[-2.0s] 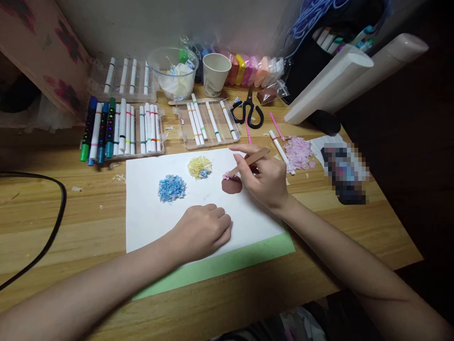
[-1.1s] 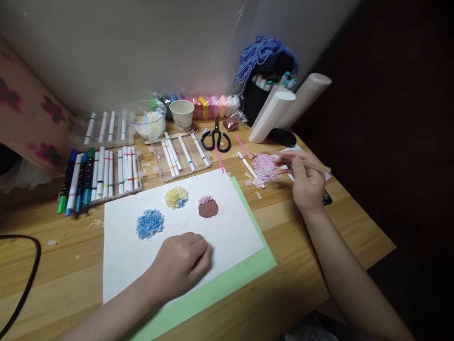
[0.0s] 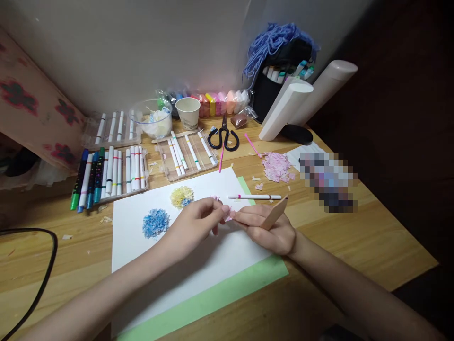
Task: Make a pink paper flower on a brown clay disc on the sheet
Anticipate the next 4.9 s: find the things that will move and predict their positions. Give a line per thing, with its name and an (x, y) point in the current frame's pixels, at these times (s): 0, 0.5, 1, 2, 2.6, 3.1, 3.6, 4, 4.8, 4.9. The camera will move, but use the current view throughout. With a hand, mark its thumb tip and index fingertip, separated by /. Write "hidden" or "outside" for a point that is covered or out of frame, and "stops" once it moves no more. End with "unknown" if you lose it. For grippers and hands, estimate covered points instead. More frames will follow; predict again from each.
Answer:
wooden craft stick: (275, 214) (273, 169) (268, 194) (302, 207) (285, 197) (276, 202) stops
white marker with pink band: (255, 197) (255, 185) (256, 167) stops
pink fringed paper piece: (228, 214) (217, 198) (239, 205) (242, 207) (242, 212) (243, 212) (244, 212) (239, 210) stops
left hand: (231, 204)/(226, 223) (221, 195)/(216, 204) (239, 203)/(235, 210) (240, 210)/(242, 219) (244, 212)/(244, 218) (243, 214)/(243, 220) (244, 214)/(243, 216) (242, 212)/(241, 217) (237, 214)/(238, 221) (238, 215)/(238, 221)
right hand: (246, 225)/(228, 227) (254, 189)/(264, 190) (245, 206)/(262, 205) (251, 217)/(261, 231) (246, 215)/(259, 226) (244, 219)/(259, 226) (247, 216)/(262, 225) (246, 219)/(246, 227) (248, 217)/(264, 225) (246, 215)/(264, 222)

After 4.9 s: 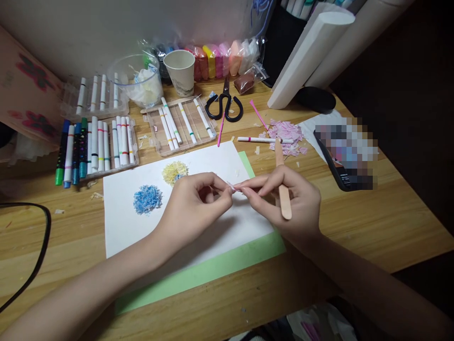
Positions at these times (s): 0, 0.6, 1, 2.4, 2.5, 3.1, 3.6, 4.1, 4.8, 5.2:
wooden craft stick: (282, 178) (278, 176) (278, 175) (283, 176) (282, 178) (284, 172) (286, 170) (291, 170) (287, 170) (301, 151)
pink fringed paper piece: (233, 188) (236, 191) (238, 193) (236, 189) (236, 193) (237, 184) (244, 178) (240, 180) (240, 177) (218, 166)
left hand: (233, 193)/(233, 199) (233, 196)/(234, 197) (237, 196)/(237, 197) (235, 195)/(234, 196) (235, 196)/(234, 197) (230, 193)/(229, 195) (236, 190)/(229, 188) (235, 181)/(232, 189) (232, 179)/(229, 187) (221, 167)/(216, 178)
right hand: (242, 193)/(263, 200) (239, 194)/(265, 199) (241, 194)/(267, 201) (242, 194)/(265, 201) (239, 198)/(265, 202) (244, 188)/(269, 191) (249, 177)/(273, 182) (250, 180)/(276, 184) (253, 174)/(275, 177) (262, 162)/(280, 165)

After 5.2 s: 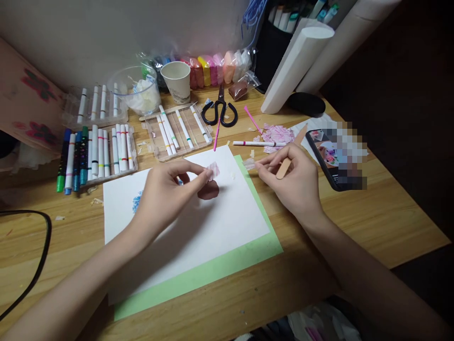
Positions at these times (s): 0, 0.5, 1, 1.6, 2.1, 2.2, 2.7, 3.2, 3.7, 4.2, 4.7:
wooden craft stick: (292, 154) (254, 174) (258, 170) (251, 182) (251, 183) (261, 183) (253, 182) (249, 180) (240, 168) (224, 161) (233, 160)
pink fringed paper piece: (213, 170) (222, 190) (218, 184) (215, 180) (214, 180) (216, 180) (216, 180) (215, 180) (211, 180) stops
left hand: (215, 171)/(212, 182) (223, 190)/(220, 196) (217, 183)/(213, 191) (213, 177)/(208, 183) (213, 177)/(208, 183) (215, 177)/(210, 184) (212, 178)/(210, 182) (213, 179)/(209, 184) (184, 211)/(185, 222) (201, 250)/(194, 260) (201, 249)/(196, 259)
right hand: (256, 165)/(273, 168) (227, 187)/(240, 182) (238, 173)/(237, 173) (253, 169)/(238, 188) (255, 168)/(239, 188) (269, 166)/(246, 188) (256, 167)/(239, 186) (252, 165)/(237, 184) (225, 170)/(228, 179) (213, 157)/(214, 166) (216, 167)/(221, 176)

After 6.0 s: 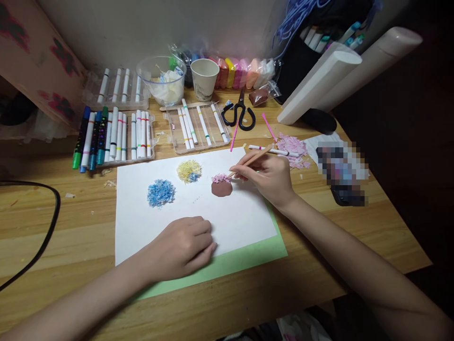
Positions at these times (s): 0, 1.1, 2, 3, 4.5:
wooden craft stick: (251, 161) (287, 179) (258, 176) (275, 192) (261, 160)
pink fringed paper piece: hidden (270, 176) (228, 191) (231, 179) (219, 180)
left hand: (214, 244)/(205, 253) (214, 240)/(205, 254) (220, 188)/(219, 193) (223, 177)/(223, 186) (231, 229)/(217, 242)
right hand: (232, 166)/(236, 172) (273, 187)/(271, 182) (243, 180)/(243, 177) (270, 183)/(258, 202) (252, 151)/(244, 176)

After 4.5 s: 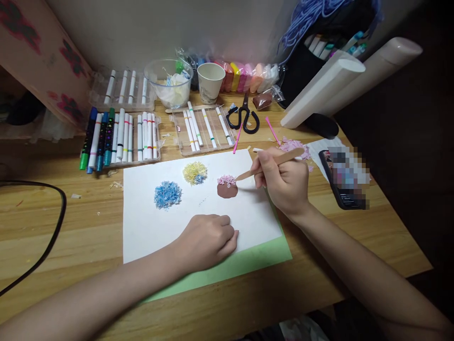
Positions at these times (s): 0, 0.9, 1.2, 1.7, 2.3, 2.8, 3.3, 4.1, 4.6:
wooden craft stick: (270, 164) (257, 195) (259, 195) (257, 189) (256, 190) (258, 182) (255, 177) (316, 146) (338, 144)
right hand: (261, 155)/(252, 179) (238, 192)/(237, 197) (242, 190)/(238, 196) (244, 183)/(240, 191) (241, 184)/(238, 192) (248, 176)/(242, 185) (246, 172)/(239, 181) (294, 162)/(293, 163) (306, 153)/(318, 156)

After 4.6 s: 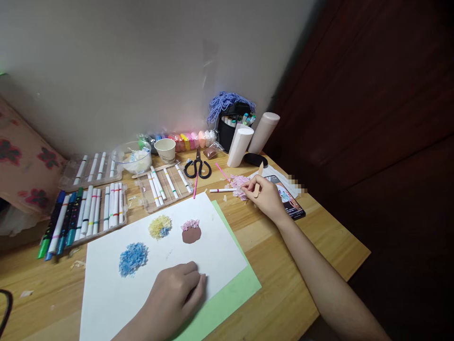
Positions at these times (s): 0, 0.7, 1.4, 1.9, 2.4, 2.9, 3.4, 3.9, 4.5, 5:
wooden craft stick: (258, 180) (214, 227) (256, 180) (267, 170) (247, 174) (246, 172) (245, 170) (247, 170) (212, 222) (211, 230)
white marker with pink band: (223, 190) (223, 190) (229, 190) (236, 176) (233, 169) stops
small pink paper piece: (240, 189) (196, 252) hidden hidden hidden hidden hidden hidden hidden hidden
small pink paper piece: hidden hidden hidden hidden hidden hidden (231, 180) (236, 185) (194, 245) (193, 252)
pile of pink paper scraps: (240, 186) (240, 186) (240, 186) (240, 186) (237, 191) (237, 203) stops
left hand: (201, 275)/(194, 298) (192, 256)/(194, 250) (192, 257)/(196, 261) (191, 260)/(196, 267) (191, 261)/(197, 268) (194, 261)/(199, 268) (194, 262)/(199, 270) (193, 265)/(200, 271) (189, 253)/(190, 250) (189, 253)/(188, 258)
right hand: (243, 189)/(250, 190) (201, 251)/(213, 242) (246, 191)/(252, 191) (249, 179)/(257, 183) (237, 186)/(240, 187) (252, 191)/(256, 196) (236, 182)/(236, 184) (238, 183)/(241, 184) (198, 241)/(210, 239) (196, 252)/(208, 248)

